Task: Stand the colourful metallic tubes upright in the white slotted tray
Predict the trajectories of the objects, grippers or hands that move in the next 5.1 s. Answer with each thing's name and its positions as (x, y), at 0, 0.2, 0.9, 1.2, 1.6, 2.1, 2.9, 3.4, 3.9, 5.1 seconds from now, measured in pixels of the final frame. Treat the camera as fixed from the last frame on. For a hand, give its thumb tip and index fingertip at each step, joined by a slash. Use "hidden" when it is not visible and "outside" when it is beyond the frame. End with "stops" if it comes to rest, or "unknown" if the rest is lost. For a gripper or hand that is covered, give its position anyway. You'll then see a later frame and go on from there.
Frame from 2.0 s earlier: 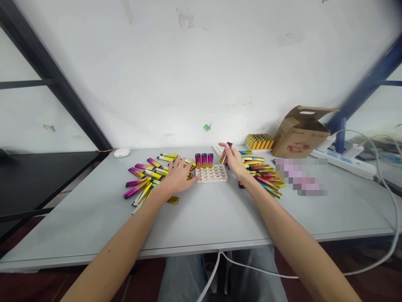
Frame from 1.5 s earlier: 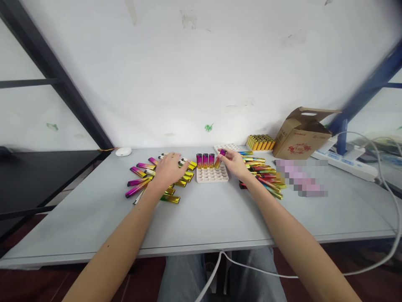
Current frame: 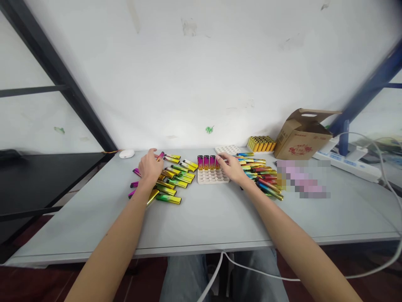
purple and gold metallic tube: (160, 158) (167, 149) (214, 158) (228, 155) (227, 158) (229, 158) (230, 157) (227, 158) stops
left hand: (160, 159)/(157, 151) (167, 151)/(163, 142) (206, 168)/(205, 153) (201, 163)/(196, 150) (199, 163)/(196, 151) (198, 162)/(196, 152) (198, 164)/(197, 157) (197, 163)/(196, 156) (197, 164)/(195, 156) (175, 160)/(167, 156)
right hand: (216, 157)/(215, 159) (223, 152)/(221, 147) (217, 149)/(213, 155) (233, 142)/(226, 149) (232, 141)/(226, 153) (233, 145)/(230, 155) (229, 148)/(227, 150) (225, 150)/(221, 150) (222, 155)/(219, 151) (221, 160)/(220, 154)

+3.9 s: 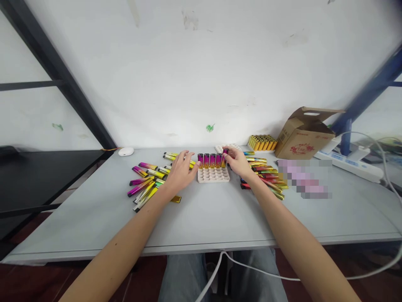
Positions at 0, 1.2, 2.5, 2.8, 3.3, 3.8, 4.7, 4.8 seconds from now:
purple and gold metallic tube: (148, 166) (154, 162) (200, 159) (205, 162) (228, 151) (226, 155) (219, 162) (220, 160)
left hand: (197, 163)/(195, 155) (175, 158)/(167, 154) (203, 163)/(201, 148) (204, 166)/(206, 152) (200, 160)/(196, 148) (199, 160)/(200, 158) (199, 165)/(198, 156) (199, 165)/(198, 157)
right hand: (223, 154)/(220, 150) (222, 159)/(221, 153) (214, 158)/(213, 157) (203, 166)/(206, 160) (236, 139)/(228, 139) (231, 142)/(228, 155) (223, 148)/(221, 158) (224, 147)/(220, 155)

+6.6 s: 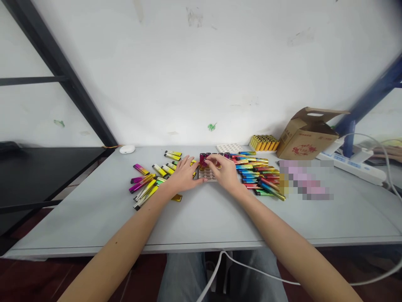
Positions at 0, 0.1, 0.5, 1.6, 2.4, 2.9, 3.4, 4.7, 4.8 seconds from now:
purple and gold metallic tube: (141, 169) (141, 169) (141, 169) (158, 160) (198, 154) (228, 154) (222, 160) (209, 162) (208, 162)
left hand: (206, 180)/(201, 164) (206, 179)/(201, 164) (205, 177)/(197, 161) (156, 161)/(155, 156) (198, 157)/(199, 144) (209, 166)/(201, 144) (199, 157)/(197, 143) (194, 158)/(194, 153) (189, 160)/(186, 155)
right hand: (207, 161)/(204, 161) (206, 163)/(202, 159) (210, 164)/(205, 155) (210, 164)/(207, 156) (210, 159)/(209, 157) (228, 145)/(222, 149) (219, 157)/(220, 153) (209, 162)/(205, 160) (208, 164)/(204, 160)

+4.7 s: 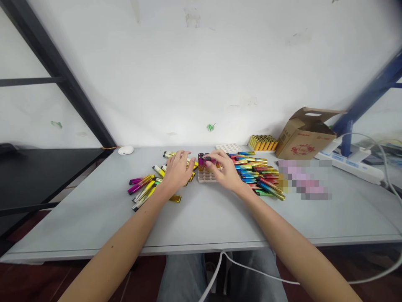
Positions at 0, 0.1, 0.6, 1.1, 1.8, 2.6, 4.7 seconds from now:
purple and gold metallic tube: (138, 180) (138, 180) (138, 180) (139, 180) (147, 168) (152, 160) (230, 158)
left hand: (193, 159)/(192, 154) (188, 160)/(185, 156) (186, 163)/(176, 160) (184, 164)/(172, 161) (175, 160)/(172, 155) (156, 162)/(155, 159) unknown
right hand: (208, 162)/(204, 160) (207, 165)/(203, 160) (209, 163)/(206, 158) (210, 163)/(205, 156) (211, 163)/(207, 155) (212, 163)/(208, 155) (230, 145)/(229, 156)

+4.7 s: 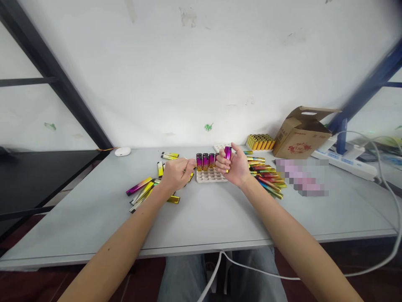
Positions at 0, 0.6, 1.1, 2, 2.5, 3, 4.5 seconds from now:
purple and gold metallic tube: (227, 158) (219, 164) (223, 160) (215, 161) (212, 162) (211, 162) hidden
purple and gold metallic tube: (139, 186) (139, 186) (139, 186) (139, 186) (139, 186) (142, 181) (197, 157)
right hand: (228, 145)/(227, 156) (220, 148)/(221, 163) (227, 143)/(223, 157) (211, 161)/(207, 157) (213, 160)/(209, 156) (212, 161)/(209, 155) (205, 161)/(205, 161)

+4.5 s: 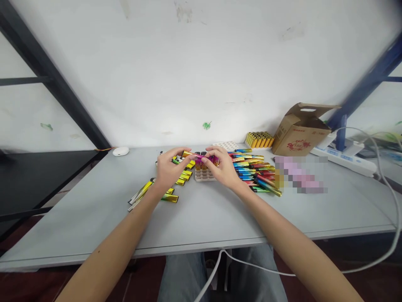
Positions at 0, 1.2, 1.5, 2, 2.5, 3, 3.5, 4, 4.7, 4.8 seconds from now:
purple and gold metallic tube: (194, 156) (224, 153) (225, 155) (222, 157) (225, 155) (229, 151) (226, 154) (218, 159) (216, 161) (216, 161)
left hand: (193, 155)/(191, 151) (183, 155)/(185, 154) (188, 164)/(182, 158) (185, 164)/(176, 158) (186, 165)/(174, 157) (200, 174)/(193, 162) (200, 173)/(192, 162) (203, 174)/(197, 161) stops
right hand: (203, 160)/(203, 159) (231, 138)/(224, 149) (228, 142)/(224, 153) (226, 143)/(222, 153) (229, 143)/(226, 152) (233, 140)/(230, 151) (225, 143)/(223, 148) (216, 159)/(214, 157) (214, 168)/(215, 145) (215, 174)/(217, 144)

